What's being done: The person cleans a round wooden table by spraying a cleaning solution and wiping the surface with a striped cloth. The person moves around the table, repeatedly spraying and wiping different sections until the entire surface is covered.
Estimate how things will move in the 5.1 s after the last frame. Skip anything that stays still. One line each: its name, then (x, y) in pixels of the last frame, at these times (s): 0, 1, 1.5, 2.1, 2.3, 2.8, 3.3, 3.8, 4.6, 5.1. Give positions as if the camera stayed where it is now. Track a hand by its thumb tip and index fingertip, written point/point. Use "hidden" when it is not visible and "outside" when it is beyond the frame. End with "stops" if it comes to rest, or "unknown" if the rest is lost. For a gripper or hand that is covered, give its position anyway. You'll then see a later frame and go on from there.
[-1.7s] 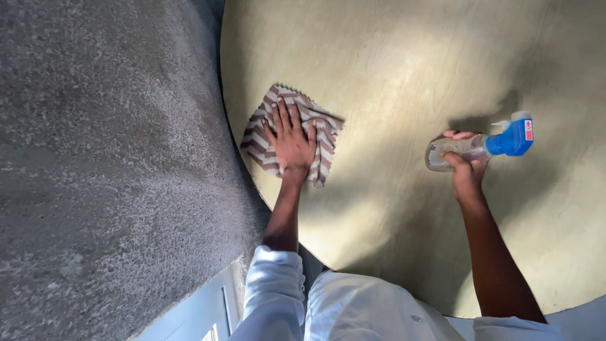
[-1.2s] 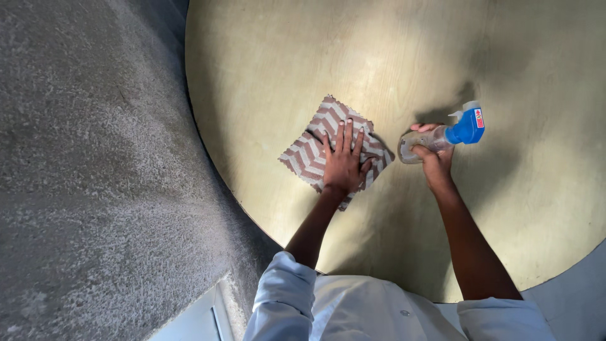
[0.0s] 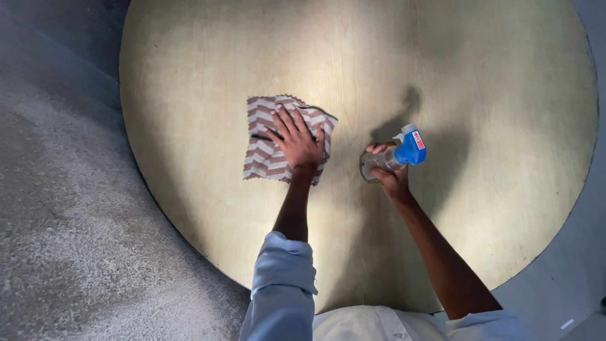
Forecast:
brown and white striped cloth: (287, 138) (244, 217) (265, 232) (332, 222) (340, 238) (284, 246) (323, 196) (329, 154) (316, 149) (325, 145)
clear spray bottle with blue head: (391, 158) (404, 164) (402, 166) (399, 169) (399, 172) (402, 177) (403, 176) (413, 179) (429, 128) (429, 127)
left hand: (321, 125)/(290, 108) (255, 205)/(230, 191) (293, 222)/(260, 212) (371, 216)/(344, 195) (369, 241)/(348, 220) (296, 225)/(265, 221) (361, 185)/(333, 168) (360, 140)/(336, 121) (334, 142)/(310, 127) (353, 144)/(329, 129)
right hand: (373, 171)/(378, 152) (383, 179)/(390, 158) (383, 180)/(392, 160) (385, 183)/(387, 166) (389, 189)/(386, 172) (392, 194)/(389, 178) (388, 193)/(387, 176) (394, 191)/(397, 173) (403, 147)/(412, 120) (405, 143)/(419, 120)

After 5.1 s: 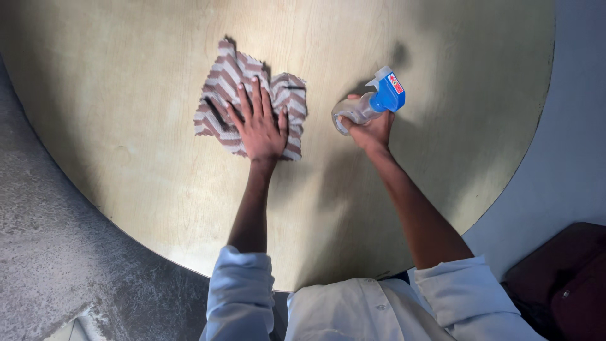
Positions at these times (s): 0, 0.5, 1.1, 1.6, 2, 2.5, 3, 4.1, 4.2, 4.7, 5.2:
brown and white striped cloth: (251, 104) (213, 149) (210, 146) (214, 145) (271, 121) (320, 123) (384, 122) (294, 108) (293, 105) (259, 115) (231, 202)
clear spray bottle with blue head: (367, 106) (395, 130) (396, 126) (397, 126) (397, 128) (397, 126) (404, 123) (399, 126) (399, 128) (398, 130) (403, 126)
left hand: (282, 109)/(260, 87) (233, 153)/(207, 131) (230, 148)/(204, 127) (239, 145)/(207, 127) (309, 126)/(289, 97) (349, 150)/(351, 134) (394, 133)/(398, 118) (311, 115)/(309, 103) (306, 102)/(302, 87) (263, 123)/(244, 96) (246, 208)/(230, 185)
right hand: (340, 119)/(359, 97) (367, 149)/(378, 127) (368, 145)/(390, 120) (369, 150)/(377, 126) (369, 147)/(376, 124) (368, 146)/(378, 124) (373, 134)/(386, 113) (369, 144)/(379, 123) stops

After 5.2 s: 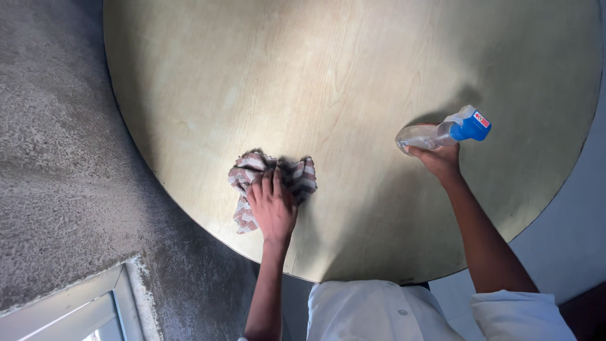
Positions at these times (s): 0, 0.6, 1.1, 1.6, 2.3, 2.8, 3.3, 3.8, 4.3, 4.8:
brown and white striped cloth: (270, 185) (318, 88) (316, 65) (267, 128) (298, 139) (290, 136) (230, 190) (293, 197) (321, 216) (343, 232)
clear spray bottle with blue head: (440, 134) (437, 139) (434, 143) (437, 141) (438, 136) (439, 136) (424, 143) (402, 167) (451, 152) (461, 160)
left hand: (282, 192)/(271, 168) (359, 87)/(361, 61) (341, 53)/(326, 23) (285, 121)/(265, 97) (332, 122)/(310, 99) (310, 125)/(292, 97) (243, 184)/(208, 171) (324, 200)/(294, 178) (351, 219)/(324, 201) (364, 229)/(337, 218)
right hand: (406, 147)/(419, 129) (404, 150)/(417, 133) (403, 152)/(417, 132) (406, 150)/(418, 133) (406, 147)/(419, 131) (407, 147)/(419, 130) (393, 158)/(402, 138) (377, 184)/(384, 162) (424, 169)/(433, 149) (443, 179)/(444, 157)

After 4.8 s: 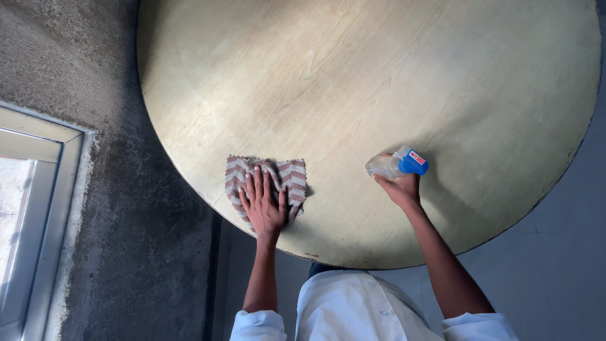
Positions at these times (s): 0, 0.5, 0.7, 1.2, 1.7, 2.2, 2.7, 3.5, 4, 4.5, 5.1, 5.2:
brown and white striped cloth: (266, 188) (247, 142) (264, 115) (354, 133) (314, 155) (340, 145) (355, 168) (347, 166) (368, 163) (401, 109) (352, 133) (352, 134)
clear spray bottle with blue head: (395, 165) (429, 142) (432, 139) (435, 140) (450, 162) (455, 168) (377, 157) (372, 151) (344, 146) (321, 156) (317, 157) (315, 153)
left hand: (281, 188)/(263, 171) (261, 129)/(237, 115) (284, 103)/(263, 86) (375, 139)/(370, 110) (324, 155)/(318, 132) (361, 153)/(358, 126) (346, 171)/(344, 135) (386, 173)/(365, 139) (350, 160)/(343, 146) (337, 151)/(328, 156) (326, 140)/(318, 142) (323, 135)/(318, 134)
right hand: (374, 177)/(382, 158) (401, 152)/(415, 135) (403, 146)/(418, 131) (406, 148)/(430, 136) (418, 167)/(443, 160) (421, 173)/(446, 166) (357, 167)/(374, 150) (359, 168)/(370, 159) (362, 177)/(363, 153) (397, 102)/(401, 81) (339, 157)/(328, 139) (341, 153)/(328, 139)

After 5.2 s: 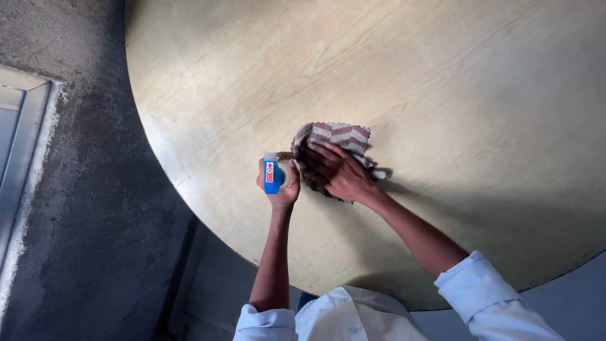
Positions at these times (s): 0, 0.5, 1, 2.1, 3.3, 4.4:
brown and white striped cloth: (334, 158) (341, 102) (393, 121) (358, 41) (273, 211) (402, 172)
clear spray bottle with blue head: (276, 175) (274, 147) (276, 146) (274, 148) (197, 205) (278, 169)
left hand: (293, 158)/(287, 155) (289, 132)/(281, 126) (294, 131)/(283, 125) (294, 137)/(279, 124) (220, 196)/(206, 183) (300, 173)/(289, 156)
right hand: (311, 179)/(303, 158) (318, 108)/(321, 84) (370, 125)/(381, 100) (337, 43)/(342, 12) (253, 244)/(246, 217) (381, 179)/(402, 156)

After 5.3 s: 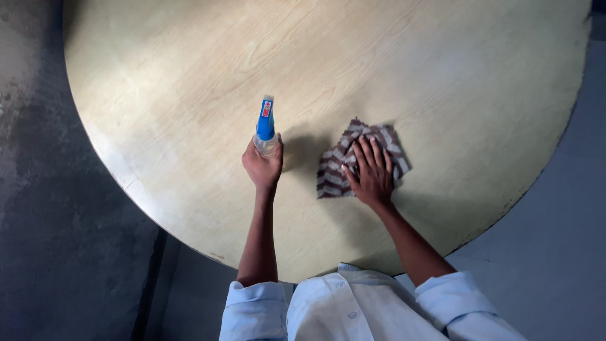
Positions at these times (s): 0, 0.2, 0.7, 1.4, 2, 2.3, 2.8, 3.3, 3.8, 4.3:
brown and white striped cloth: (362, 160) (362, 119) (341, 74) (272, 198) (235, 208) (283, 196) (358, 147) (361, 122) (344, 160) (399, 169)
clear spray bottle with blue head: (266, 134) (262, 144) (263, 142) (264, 139) (262, 144) (250, 144) (259, 146) (271, 144) (274, 136) (281, 150)
left hand: (279, 136)/(271, 139) (274, 139)/(269, 145) (274, 141)/(266, 144) (276, 144)/(264, 141) (272, 144)/(262, 142) (266, 141)/(261, 143) (273, 143)/(266, 147) (283, 143)/(270, 135) (285, 133)/(275, 126) (294, 142)/(290, 139)
right hand: (345, 167)/(356, 142) (344, 128)/(353, 102) (322, 79)/(328, 54) (262, 223)/(251, 205) (239, 239)/(220, 232) (288, 214)/(274, 203) (355, 157)/(361, 135) (334, 126)/(335, 106) (327, 181)/(321, 160) (376, 180)/(389, 158)

